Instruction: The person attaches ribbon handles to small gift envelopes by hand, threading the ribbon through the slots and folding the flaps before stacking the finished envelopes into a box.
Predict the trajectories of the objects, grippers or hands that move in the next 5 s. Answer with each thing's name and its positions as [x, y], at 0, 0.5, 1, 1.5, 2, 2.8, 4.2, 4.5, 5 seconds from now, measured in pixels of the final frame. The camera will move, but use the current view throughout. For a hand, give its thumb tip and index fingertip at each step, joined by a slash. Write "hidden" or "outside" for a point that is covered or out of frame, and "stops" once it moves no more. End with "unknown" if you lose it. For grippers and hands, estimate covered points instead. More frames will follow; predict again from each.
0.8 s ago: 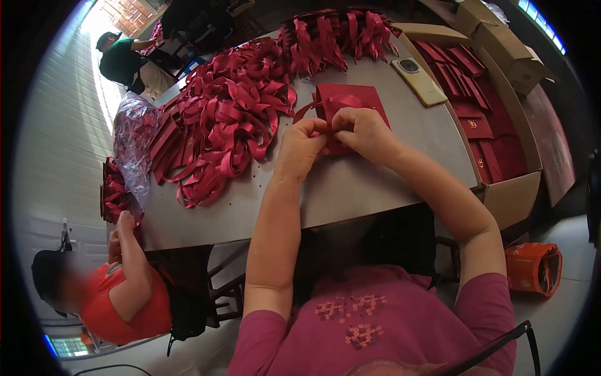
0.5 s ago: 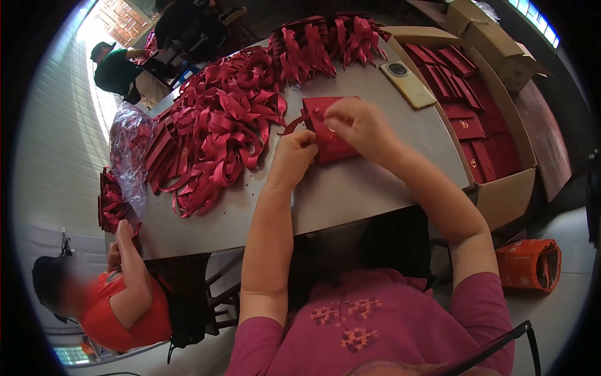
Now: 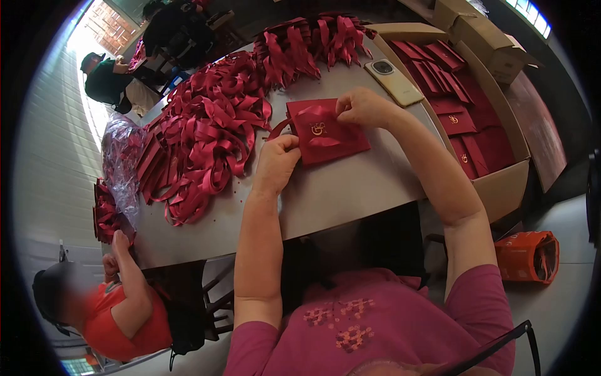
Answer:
red gift envelope with gold logo and ribbon handles: [328, 131] [326, 129] [324, 132] [323, 131] [322, 131] [321, 135] [323, 139] [313, 131] [294, 88]
left hand: [303, 150]/[307, 144] [299, 152]/[304, 145] [294, 154]/[292, 157] [288, 140]/[286, 137] [289, 137]/[288, 136] [272, 144]/[272, 146] [303, 119]/[293, 116] [284, 120]/[284, 121] [267, 111]/[269, 113]
right hand: [337, 116]/[344, 115] [337, 87]/[334, 87] [334, 103]/[326, 95] [331, 105]/[322, 96] [331, 106]/[320, 96] [332, 100]/[320, 98] [322, 116]/[313, 113] [327, 105]/[316, 103] [311, 109]/[300, 111]

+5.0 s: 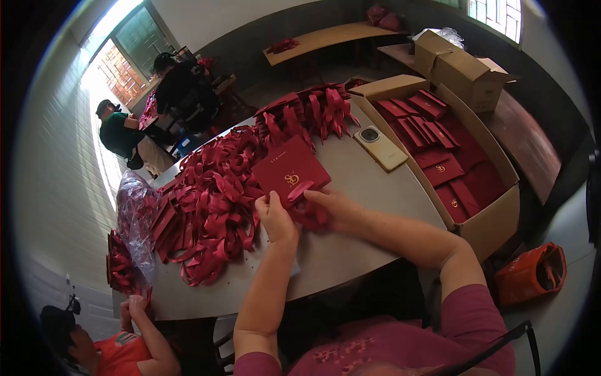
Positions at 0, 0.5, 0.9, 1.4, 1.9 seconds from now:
red gift envelope with gold logo and ribbon handles: [291, 171] [295, 160] [311, 46] [320, 86] [315, 89]
left hand: [271, 190]/[273, 191] [272, 188]/[276, 190] [296, 195]/[293, 193] [305, 201]/[303, 200] [305, 202]/[305, 203]
right hand: [306, 189]/[298, 190] [311, 179]/[305, 180] [317, 53]/[314, 57] [325, 90]/[322, 95] [326, 98]/[336, 101]

